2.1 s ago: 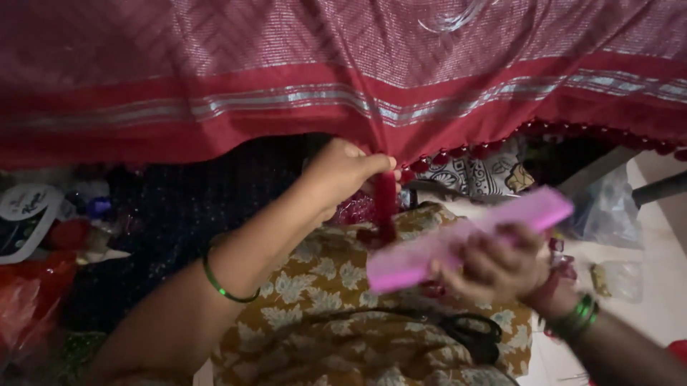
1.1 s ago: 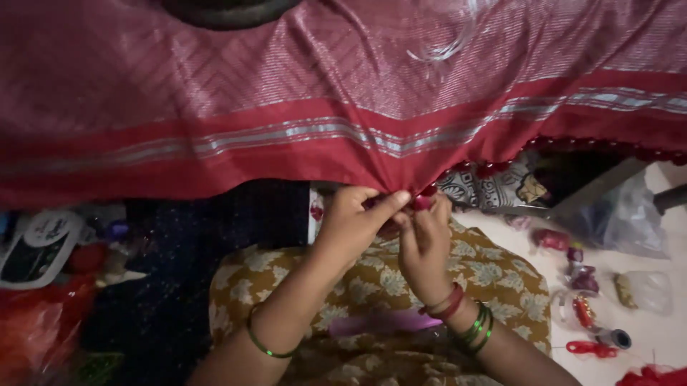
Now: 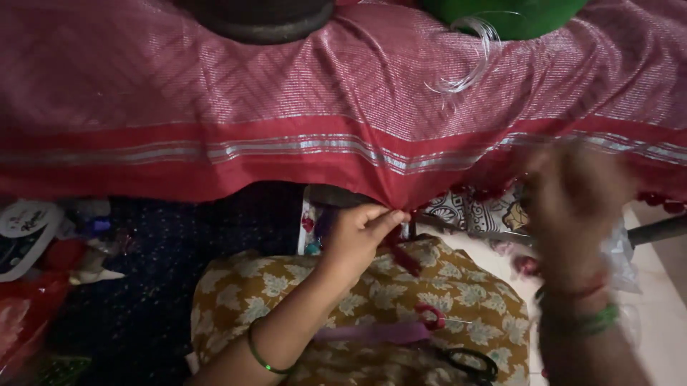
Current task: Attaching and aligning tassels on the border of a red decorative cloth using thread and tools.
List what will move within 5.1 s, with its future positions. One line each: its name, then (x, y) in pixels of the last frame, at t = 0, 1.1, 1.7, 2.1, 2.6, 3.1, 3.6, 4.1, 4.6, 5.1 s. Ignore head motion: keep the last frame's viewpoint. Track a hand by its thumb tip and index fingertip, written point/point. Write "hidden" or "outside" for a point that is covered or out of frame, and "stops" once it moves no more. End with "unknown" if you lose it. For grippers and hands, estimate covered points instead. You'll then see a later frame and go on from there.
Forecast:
red cloth with silver stripes: (365, 116) (345, 108) (352, 108) (347, 114) (361, 106) (344, 99) (346, 104) (366, 104) (349, 105) (368, 110)
short maroon thread bundle: (399, 249) (388, 219) (383, 256) (389, 226) (383, 243) (376, 226) (376, 233) (375, 240) (373, 242) (370, 244)
thin silver thread piece: hidden (404, 199) (388, 293) (390, 253) (368, 250) hidden hidden hidden hidden hidden
left hand: (401, 214)/(405, 214) (381, 204)/(391, 207) (393, 218)/(396, 217) (390, 208)/(400, 213) (405, 211)/(398, 221) (384, 212)/(387, 212) (386, 213)/(381, 206) (389, 217)/(388, 214) (378, 206)/(375, 201) (381, 218)/(381, 215)
right hand: (540, 154)/(531, 175) (659, 303)/(646, 301) (397, 269)/(378, 221) (435, 292)/(434, 234) (428, 249)/(423, 235) (382, 202)/(365, 190) (398, 188)/(387, 175) (429, 238)/(409, 221) (390, 194)/(382, 182) (429, 229)/(398, 217)

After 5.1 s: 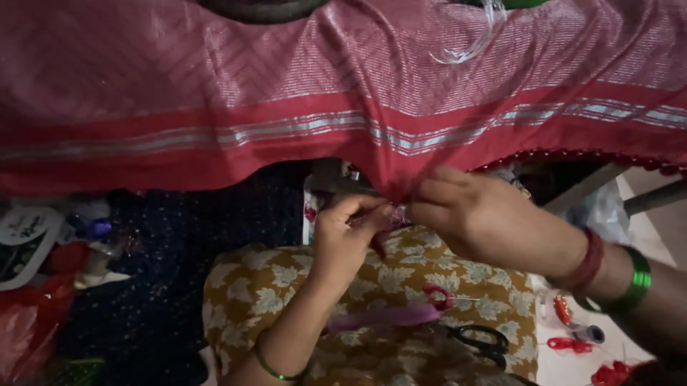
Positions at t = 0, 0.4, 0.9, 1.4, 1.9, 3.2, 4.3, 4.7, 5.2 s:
red cloth with silver stripes: (367, 99) (356, 95) (383, 100) (365, 99) (377, 99) (358, 96) (362, 96) (360, 95) (369, 97)
short maroon thread bundle: (379, 238) (391, 234) (407, 229) (395, 220) hidden hidden (390, 221) stops
thin silver thread piece: hidden hidden (401, 202) (390, 203) (396, 202) (392, 203) (392, 202) (385, 195) (407, 205)
left hand: (388, 211)/(388, 208) (383, 201)/(378, 200) (401, 213)/(389, 205) (389, 212)/(380, 204) (401, 214)/(395, 211) (390, 210)/(388, 205) (370, 206)/(376, 192) (374, 187)/(365, 190) (397, 210)/(396, 202)
right hand: (442, 221)/(410, 211) (377, 187)/(370, 180) (414, 200)/(408, 204) (403, 202)/(402, 203) (404, 200)/(412, 195) (409, 209)/(403, 193) (413, 211)/(412, 199) (424, 209)/(397, 191) (424, 226)/(415, 216)

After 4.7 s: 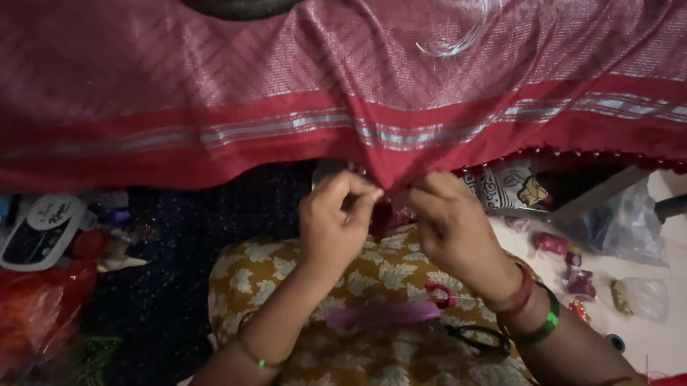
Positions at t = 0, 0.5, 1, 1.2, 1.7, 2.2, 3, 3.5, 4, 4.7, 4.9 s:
black-handled scissors: (451, 330) (451, 330) (451, 330) (451, 330) (451, 330) (451, 330) (451, 330) (463, 341) (501, 293) (514, 260) (523, 243)
red cloth with silver stripes: (363, 94) (375, 96) (382, 95) (381, 98) (405, 103) (399, 104) (393, 114) (397, 118) (353, 91) (337, 100) (348, 97)
short maroon thread bundle: (380, 219) (380, 219) (380, 219) (380, 219) (380, 219) (380, 219) (380, 219) (380, 219) (379, 199) (365, 206) (376, 205)
thin silver thread piece: (386, 197) (409, 209) (412, 210) (413, 210) (417, 212) (419, 218) (390, 203) (390, 193) (375, 193) hidden hidden
left hand: (376, 189)/(366, 192) (399, 213)/(399, 205) (383, 206)/(384, 203) (384, 211)/(375, 206) (410, 218)/(406, 213) (413, 225)/(410, 218) (390, 224)/(388, 221) (389, 208)/(382, 208) (367, 201)/(363, 204) (372, 179)/(371, 178) (382, 190)/(388, 189)
right hand: (427, 213)/(399, 194) (426, 231)/(417, 220) (405, 214)/(403, 192) (403, 219)/(392, 198) (427, 230)/(426, 212) (435, 223)/(434, 216) (430, 256)/(427, 245) (500, 380)/(480, 346) (527, 351)/(528, 337) (544, 316)/(542, 288) (543, 302)/(549, 262)

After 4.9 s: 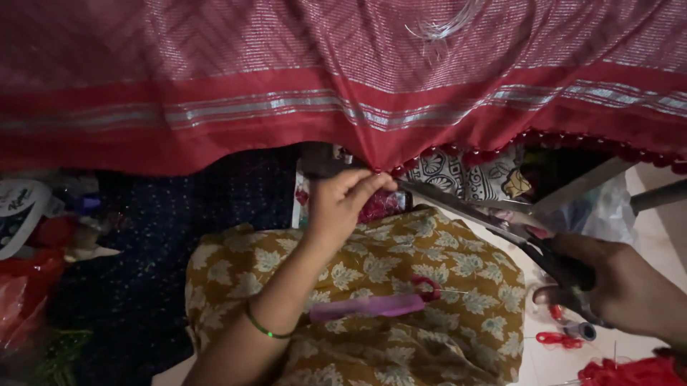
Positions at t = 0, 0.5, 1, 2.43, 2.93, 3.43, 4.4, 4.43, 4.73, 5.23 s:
black-handled scissors: (520, 235) (482, 204) (504, 250) hidden (452, 356) stops
red cloth with silver stripes: (354, 79) (375, 76) (292, 127) stops
short maroon thread bundle: (378, 193) (384, 201) (354, 212) hidden hidden hidden hidden hidden hidden hidden
long maroon thread bundle: hidden hidden hidden (258, 45) (380, 163) (378, 266) outside outside outside (586, 380)
left hand: (381, 179)/(386, 178) (388, 194)/(394, 190) (349, 194)/(357, 192) outside (417, 166)/(430, 166) (332, 217)/(344, 214) (344, 247)/(331, 243) (345, 247)/(330, 245) (356, 259)/(337, 257) (351, 264)/(337, 261)
right hand: (534, 294)/(540, 256) (507, 258)/(507, 220) (526, 295)/(522, 273) unknown

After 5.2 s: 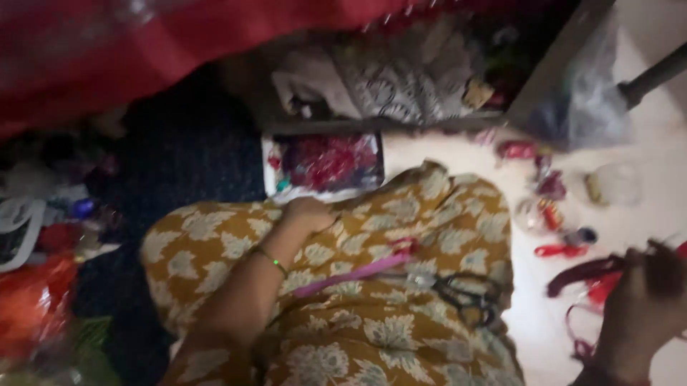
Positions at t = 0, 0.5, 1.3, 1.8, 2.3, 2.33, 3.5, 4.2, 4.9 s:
red cloth with silver stripes: (182, 32) (182, 32) outside outside outside outside outside outside outside
long maroon thread bundle: (593, 269) (589, 287) (432, 176) (420, 160) (407, 145) (405, 145) (392, 146) (398, 147) (397, 148)
left hand: (337, 214)/(324, 215) (332, 214)/(328, 209) (365, 81)/(365, 112) (357, 70)/(375, 89) (361, 106)/(369, 103) (364, 108)/(370, 103) (383, 94)/(403, 124) (372, 84)/(392, 118) (373, 82)/(392, 114)
right hand: (632, 256)/(646, 248) (610, 274)/(617, 267) (455, 166)/(459, 153) (396, 157)/(391, 142) (407, 118)/(403, 124) (407, 117)/(402, 123) (402, 129)/(394, 126) (405, 137)/(402, 134) (406, 133)/(404, 132)

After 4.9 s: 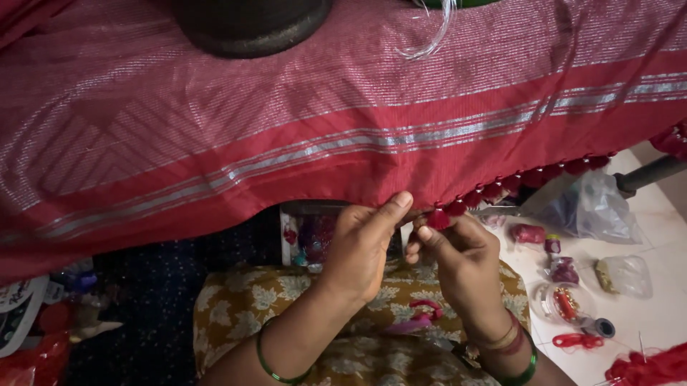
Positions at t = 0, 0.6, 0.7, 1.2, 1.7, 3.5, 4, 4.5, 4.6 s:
red cloth with silver stripes: (365, 113) (366, 110) (368, 110) (373, 108) (363, 108) (373, 113) (364, 105) (335, 144) (318, 164)
long maroon thread bundle: (416, 242) (403, 241) (403, 238) (441, 210) (405, 227) (431, 275) (399, 221) stops
left hand: (401, 198)/(416, 224) (401, 195)/(412, 221) (401, 194)/(416, 219) (416, 204)/(428, 212) (402, 194)/(419, 204) (407, 214)/(407, 213) (395, 208)/(410, 208) (402, 183)/(397, 194) (408, 185)/(409, 192)
right hand: (424, 230)/(422, 229) (420, 229)/(419, 226) (419, 229)/(418, 223) (456, 204)/(476, 194) (445, 189)/(458, 190) (456, 360)/(455, 364) (421, 275)/(410, 257) (414, 184)/(409, 194) (414, 199)/(420, 208)

